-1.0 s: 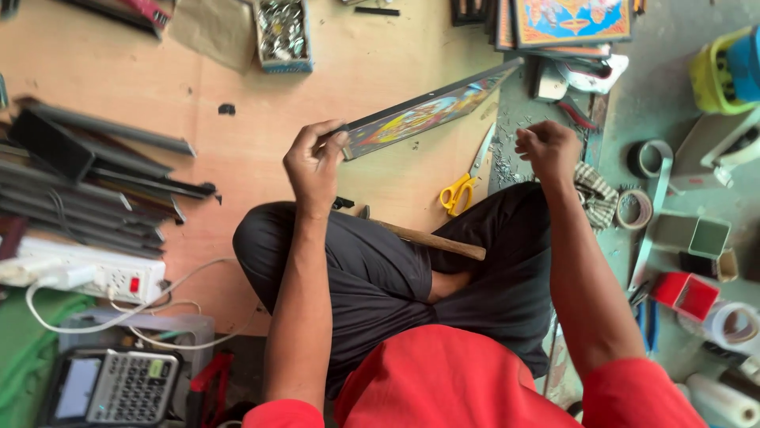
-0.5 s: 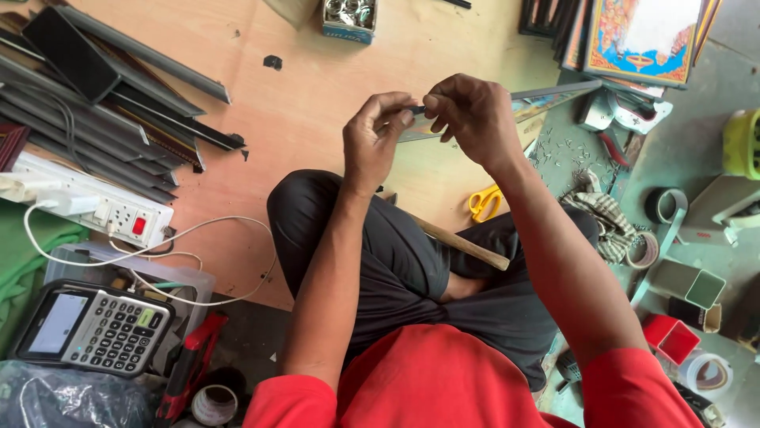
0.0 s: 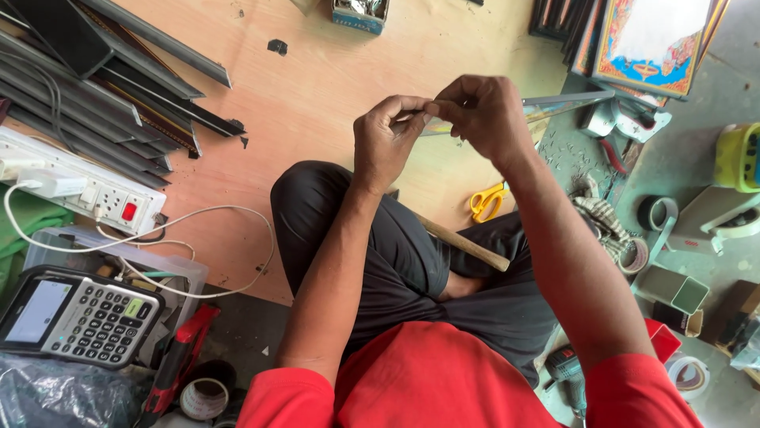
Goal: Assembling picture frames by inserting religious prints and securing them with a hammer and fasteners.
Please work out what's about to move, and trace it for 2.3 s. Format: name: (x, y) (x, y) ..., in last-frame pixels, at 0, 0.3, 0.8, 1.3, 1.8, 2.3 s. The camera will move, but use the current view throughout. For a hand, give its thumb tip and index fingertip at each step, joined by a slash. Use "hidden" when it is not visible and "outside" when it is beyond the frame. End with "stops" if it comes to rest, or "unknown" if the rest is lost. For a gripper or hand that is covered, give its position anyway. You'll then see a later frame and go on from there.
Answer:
wooden-handled hammer: (445, 233) (445, 233) (493, 202) (506, 145) (505, 141) (492, 149)
right hand: (429, 104)/(440, 104) (435, 140)/(447, 134) (509, 227)/(507, 208) (524, 176)/(535, 144) (526, 176)/(536, 148) (523, 172)/(524, 144)

